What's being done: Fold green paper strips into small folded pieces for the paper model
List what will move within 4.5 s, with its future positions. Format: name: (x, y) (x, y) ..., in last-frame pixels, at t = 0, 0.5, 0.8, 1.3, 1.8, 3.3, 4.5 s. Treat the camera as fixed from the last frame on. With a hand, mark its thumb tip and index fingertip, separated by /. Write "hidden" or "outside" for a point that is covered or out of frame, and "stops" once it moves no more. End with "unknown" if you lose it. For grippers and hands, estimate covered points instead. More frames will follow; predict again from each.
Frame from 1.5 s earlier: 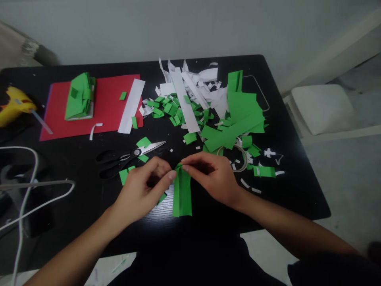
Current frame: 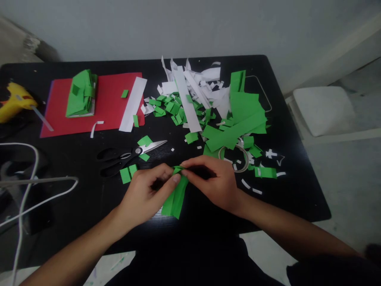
left hand: (178, 175)/(174, 185) (175, 174)/(172, 187) (174, 173)/(171, 187) (173, 174)/(167, 191) (176, 178)/(169, 194) (171, 179)/(179, 173) (170, 167)/(175, 168)
right hand: (183, 171)/(182, 166) (186, 173)/(179, 171) (185, 173)/(178, 170) (186, 174)/(179, 175) (185, 174)/(180, 173) (186, 170)/(184, 164) (182, 170)/(181, 167)

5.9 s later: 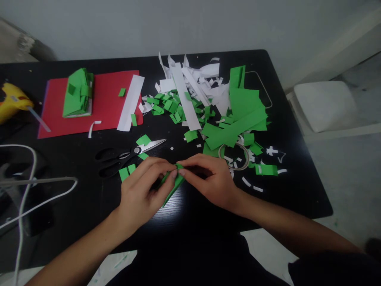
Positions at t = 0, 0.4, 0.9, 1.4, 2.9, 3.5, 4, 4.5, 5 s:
creased green paper strip: (174, 184) (174, 184) (174, 189) (180, 192) (183, 183) (180, 169) (179, 178) (181, 173) (182, 175)
left hand: (174, 173)/(178, 172) (173, 173)/(177, 172) (175, 175)/(176, 176) (171, 172)/(179, 162) (175, 194)/(177, 192) (174, 178)/(170, 174) (158, 175)/(171, 178) (168, 172)/(172, 167) (173, 170)/(172, 178)
right hand: (179, 172)/(175, 167) (181, 171)/(175, 168) (182, 172)/(176, 170) (180, 173)/(185, 161) (184, 196)/(188, 178) (179, 183)/(180, 164) (189, 156)/(186, 151) (178, 174)/(183, 169) (178, 176)/(184, 171)

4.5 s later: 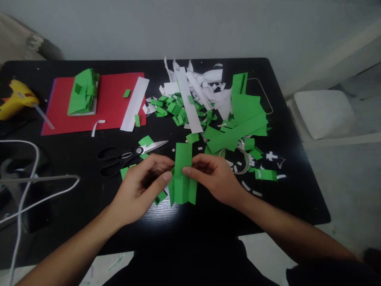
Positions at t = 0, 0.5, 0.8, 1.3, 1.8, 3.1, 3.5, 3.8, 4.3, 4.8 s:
creased green paper strip: (183, 175) (183, 177) (186, 182) (187, 182) (188, 182) (180, 179) (181, 182) (180, 182) (177, 182) (177, 184)
left hand: (169, 173)/(173, 168) (174, 172)/(173, 179) (175, 172)/(174, 184) (178, 181)/(178, 182) (177, 179)/(177, 181) (176, 171)/(171, 178) (178, 175)/(172, 180) (179, 175)/(167, 187) (177, 173)/(167, 184) (178, 173)/(170, 185)
right hand: (180, 175)/(185, 170) (179, 177)/(185, 173) (179, 180)/(178, 176) (181, 180)/(179, 175) (181, 178)/(180, 177) (179, 180)/(185, 178) (179, 179)/(190, 182) (177, 180)/(187, 185) (175, 189)/(186, 186) (176, 191)/(186, 188)

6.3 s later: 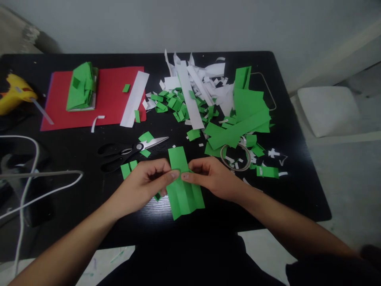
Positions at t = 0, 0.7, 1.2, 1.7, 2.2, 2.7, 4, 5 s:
creased green paper strip: (182, 184) (185, 182) (186, 177) (184, 173) (178, 174) (176, 174) (171, 167) (173, 175)
left hand: (178, 172)/(165, 186) (177, 171)/(171, 185) (169, 157)/(168, 171) (176, 168)/(167, 181) (174, 164)/(168, 175) (176, 167)/(167, 177) (172, 162)/(172, 165) (164, 158)/(176, 155)
right hand: (178, 180)/(188, 183) (177, 180)/(187, 183) (179, 174)/(182, 172) (178, 173)/(185, 175) (178, 169)/(184, 175) (177, 173)/(182, 175) (181, 168)/(183, 161) (182, 171)/(187, 157)

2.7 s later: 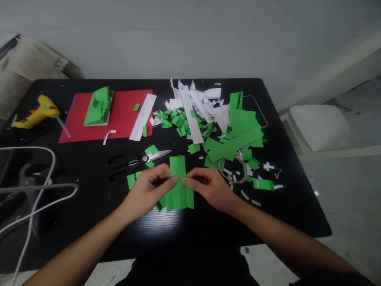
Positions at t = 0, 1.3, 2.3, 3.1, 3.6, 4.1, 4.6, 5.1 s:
creased green paper strip: (179, 184) (174, 178) (176, 185) (178, 182) (179, 184) (175, 183) (178, 183) (180, 188)
left hand: (179, 178)/(170, 187) (175, 173)/(175, 176) (169, 169)/(179, 167) (177, 176)/(177, 174) (171, 178)/(179, 180) (170, 172)/(170, 168) (174, 173)/(176, 172) (179, 182)/(179, 178)
right hand: (179, 183)/(184, 185) (184, 179)/(185, 172) (184, 182)/(188, 169) (185, 174)/(186, 173) (188, 179)/(182, 177) (186, 173)/(187, 177) (183, 182)/(185, 172) (182, 181)/(183, 182)

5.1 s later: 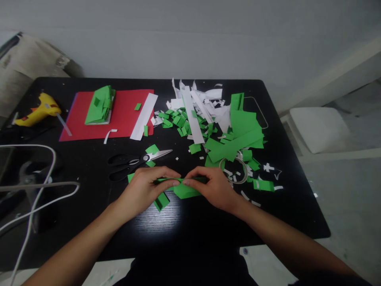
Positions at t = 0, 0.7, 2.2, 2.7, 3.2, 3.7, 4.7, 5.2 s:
creased green paper strip: (180, 188) (180, 187) (181, 191) (180, 192) (175, 186) (174, 184) (172, 181) (179, 190)
left hand: (179, 182)/(180, 178) (179, 178)/(179, 177) (178, 181)/(180, 182) (179, 181)/(179, 185) (169, 172)/(169, 176) (170, 171)/(170, 175) (167, 170)/(167, 173) (177, 182)/(178, 171)
right hand: (182, 181)/(183, 182) (183, 180)/(183, 182) (184, 182)/(182, 183) (183, 184)/(182, 188) (187, 178)/(187, 182) (184, 179)/(184, 183) (190, 171)/(192, 177) (178, 191)/(180, 184)

